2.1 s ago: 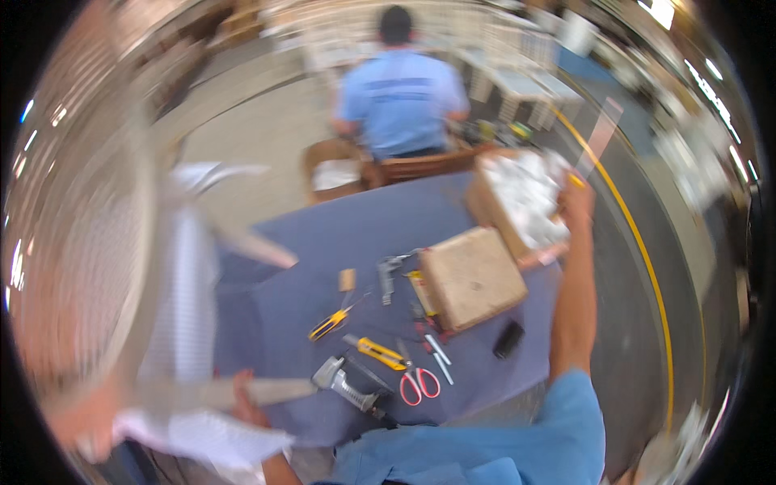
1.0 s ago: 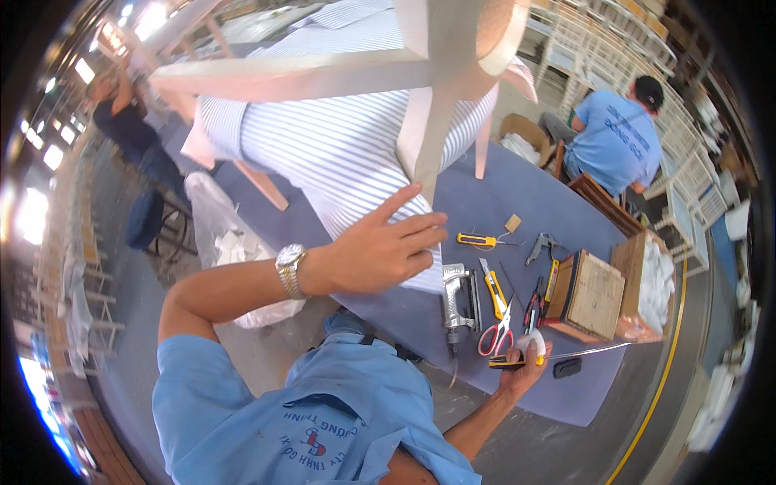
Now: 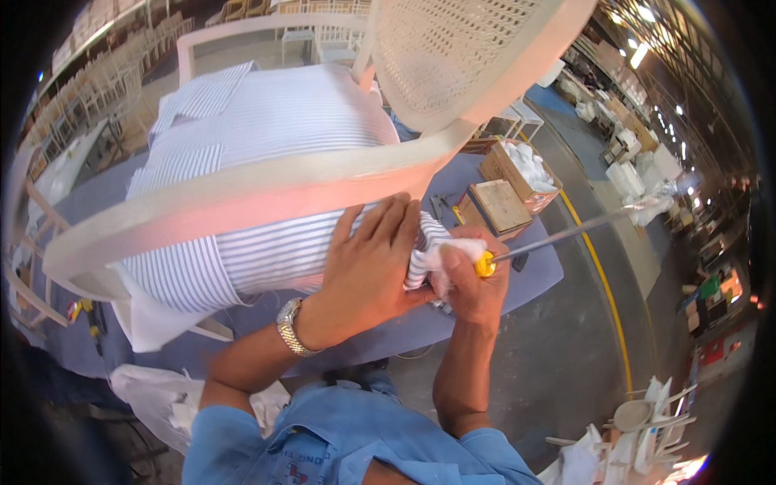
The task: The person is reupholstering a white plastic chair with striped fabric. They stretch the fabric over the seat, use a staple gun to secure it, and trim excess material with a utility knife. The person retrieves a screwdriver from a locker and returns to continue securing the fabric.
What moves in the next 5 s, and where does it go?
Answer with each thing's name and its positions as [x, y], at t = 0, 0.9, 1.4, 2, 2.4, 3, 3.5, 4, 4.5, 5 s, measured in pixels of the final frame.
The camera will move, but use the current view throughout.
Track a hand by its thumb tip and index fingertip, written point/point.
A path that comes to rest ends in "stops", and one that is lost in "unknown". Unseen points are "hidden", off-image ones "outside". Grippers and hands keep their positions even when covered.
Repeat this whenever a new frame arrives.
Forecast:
long yellow-handled screwdriver: [503, 257] [456, 241] [435, 244] [452, 312] [448, 296] [458, 298] [466, 300] [449, 291] [460, 392] [425, 369]
striped seat fabric: [273, 230] [218, 222] [212, 222] [202, 213] [207, 203] [232, 217] [196, 196] [219, 199] [255, 239] [271, 150]
white stuffing wad: [453, 257] [421, 223] [407, 223] [407, 219] [409, 227] [408, 226] [408, 225] hidden hidden hidden
left hand: [429, 291]/[413, 210] [373, 198]/[365, 196] [398, 232]/[365, 214] [401, 229]/[374, 212] [381, 239]/[402, 214] [395, 293]/[425, 253] [383, 214]/[387, 205] [408, 260]/[414, 244] [426, 286]/[446, 266] [426, 296]/[421, 285]
right hand: [443, 255]/[445, 243] [425, 225]/[425, 229] [413, 232]/[413, 226] [457, 337]/[460, 304] [464, 338]/[464, 301] [450, 333]/[450, 292] [494, 344]/[485, 305] [470, 336]/[461, 293] [429, 331]/[421, 307] [415, 322]/[392, 317]

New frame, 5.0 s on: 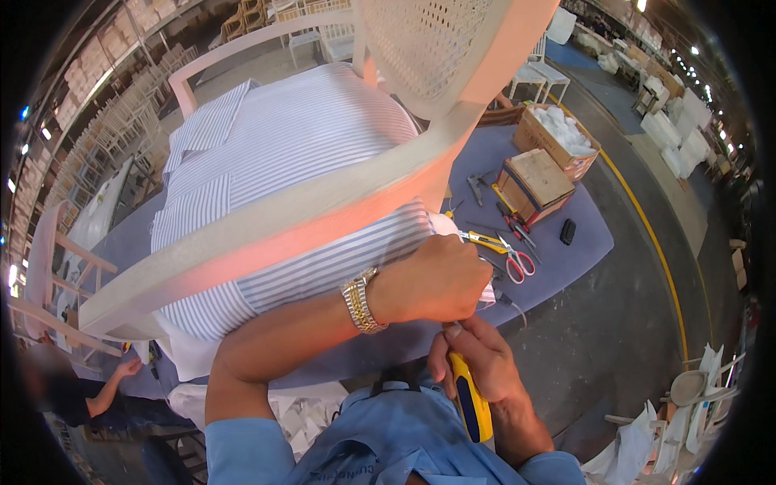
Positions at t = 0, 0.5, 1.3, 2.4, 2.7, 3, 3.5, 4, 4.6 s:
long yellow-handled screwdriver: [463, 376] [446, 368] [434, 367] [390, 366] [370, 374] [388, 367] [376, 363] [432, 367] [486, 266]
left hand: [463, 295]/[457, 284] [456, 298]/[448, 288] [459, 298]/[460, 290] [464, 322]/[465, 314] [457, 315]/[456, 310] [454, 318]/[453, 310] [454, 321]/[454, 314] [480, 303]/[475, 297] [455, 294]/[451, 288]
right hand: [450, 328]/[426, 323] [440, 320]/[420, 319] [431, 306]/[419, 318] [395, 308]/[382, 311] [380, 317]/[383, 305] [397, 316]/[385, 311] [390, 304]/[374, 315] [433, 386]/[423, 381] [467, 250]/[466, 229]

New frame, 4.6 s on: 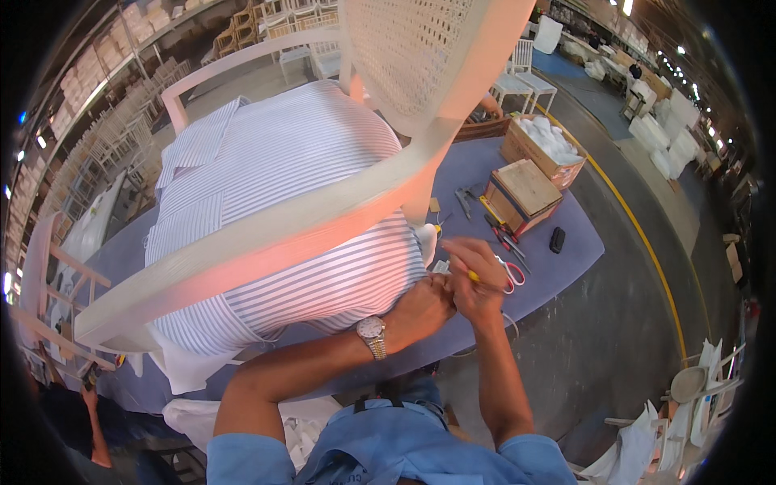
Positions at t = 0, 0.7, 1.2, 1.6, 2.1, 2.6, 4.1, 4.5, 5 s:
long yellow-handled screwdriver: [472, 276] [445, 246] [508, 246] [548, 241] [578, 160] [557, 145] [584, 204] [514, 271] [505, 304]
striped seat fabric: [291, 176] [288, 190] [280, 193] [340, 178] [340, 178] [340, 178] [340, 178] [340, 178] [308, 279]
small white stuffing wad: hidden hidden hidden hidden hidden hidden [578, 193] [549, 236] [495, 303]
left hand: [443, 306]/[440, 300] [435, 308]/[428, 305] [471, 316]/[477, 291] [549, 297]/[553, 259] [525, 269]/[520, 250] [521, 249]/[511, 235] [530, 257]/[523, 240] [537, 265]/[530, 245] [420, 313]/[428, 287]
right hand: [453, 262]/[450, 241] [425, 242]/[419, 231] [512, 218]/[495, 217] [536, 240]/[531, 247] [569, 165]/[569, 164] [549, 148]/[549, 150] [591, 185]/[575, 180] [503, 267]/[491, 277] [495, 305]/[486, 299]

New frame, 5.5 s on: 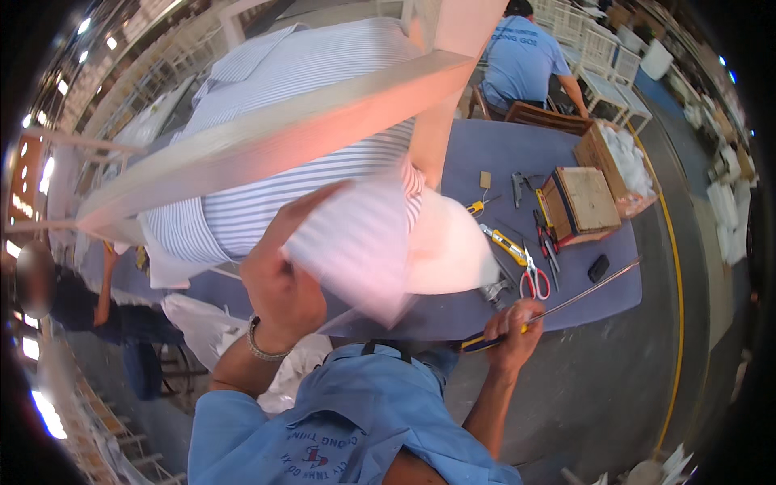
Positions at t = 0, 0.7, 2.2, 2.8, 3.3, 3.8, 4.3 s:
long yellow-handled screwdriver: [524, 325] [485, 278] [460, 296] [480, 310] [457, 285] [440, 408] [365, 365]
striped seat fabric: [309, 188] [300, 99] [272, 160] [277, 164] [291, 143] [304, 119] [296, 129]
small white stuffing wad: [504, 290] [495, 237] [419, 188] [418, 198] hidden hidden hidden
left hand: [325, 238]/[327, 202] [405, 217]/[407, 199] [380, 186]/[365, 186] [381, 203]/[385, 200] [381, 222]/[396, 205] [407, 277]/[442, 246] [412, 294]/[408, 282]
right hand: [514, 306]/[515, 298] [485, 240]/[491, 228] [472, 347]/[476, 298] [494, 362]/[495, 312] [480, 342]/[473, 291] [416, 325]/[415, 291] [381, 310]/[365, 308]

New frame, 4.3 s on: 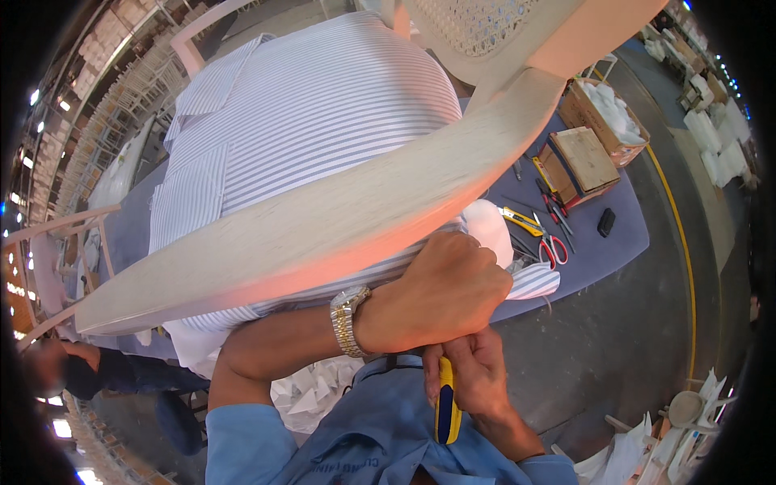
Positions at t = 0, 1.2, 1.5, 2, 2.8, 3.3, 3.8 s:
long yellow-handled screwdriver: [446, 386] [394, 378] [404, 379] [441, 392] [493, 258] [472, 249] [486, 263]
striped seat fabric: [297, 152] [298, 135] [292, 128] [316, 137] [309, 148] [306, 157] [304, 163]
left hand: [471, 303]/[464, 292] [482, 302]/[469, 296] [481, 301]/[470, 295] [487, 309]/[482, 299] [488, 281]/[487, 254] [479, 286]/[479, 264] [484, 273]/[473, 262]
right hand: [448, 328]/[429, 329] [404, 321]/[391, 341] [417, 314]/[404, 340] [445, 353]/[432, 353] [464, 241]/[468, 202] [472, 234]/[469, 210] [483, 225]/[469, 207]

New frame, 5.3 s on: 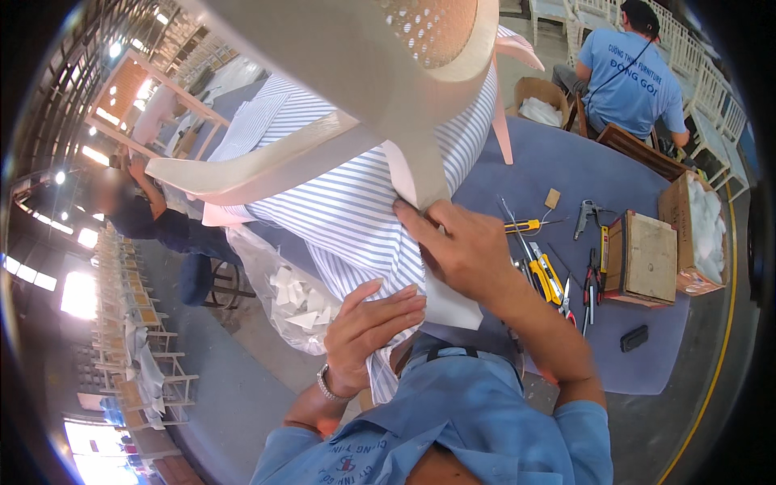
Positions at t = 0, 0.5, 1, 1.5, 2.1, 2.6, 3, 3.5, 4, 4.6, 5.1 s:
red-handled scissors: [566, 306] [566, 306] [560, 306] [568, 311] [470, 283] [457, 263] [449, 267] [447, 267] [550, 301] [553, 310] [553, 310]
striped seat fabric: [339, 206] [354, 218] [360, 231] [346, 214] [342, 205] [343, 200] [343, 210] [353, 221] [343, 207] [349, 206] [324, 170]
left hand: [416, 340]/[417, 310] [406, 336]/[430, 307] [413, 335]/[430, 309] [422, 311]/[425, 299] [391, 305]/[397, 303] [392, 314]/[403, 306] [404, 322]/[417, 299] [422, 323]/[426, 312] [454, 306]/[461, 279] [349, 306]/[335, 220] [404, 243]/[382, 154]
right hand: [427, 241]/[406, 210] [419, 244]/[406, 224] [556, 309]/[563, 300] [557, 322]/[566, 301] [447, 309]/[456, 276] [433, 286]/[438, 269] [420, 294]/[433, 269] [421, 294]/[433, 269] [546, 309]/[557, 292] [408, 260]/[446, 241] [433, 237]/[426, 254]

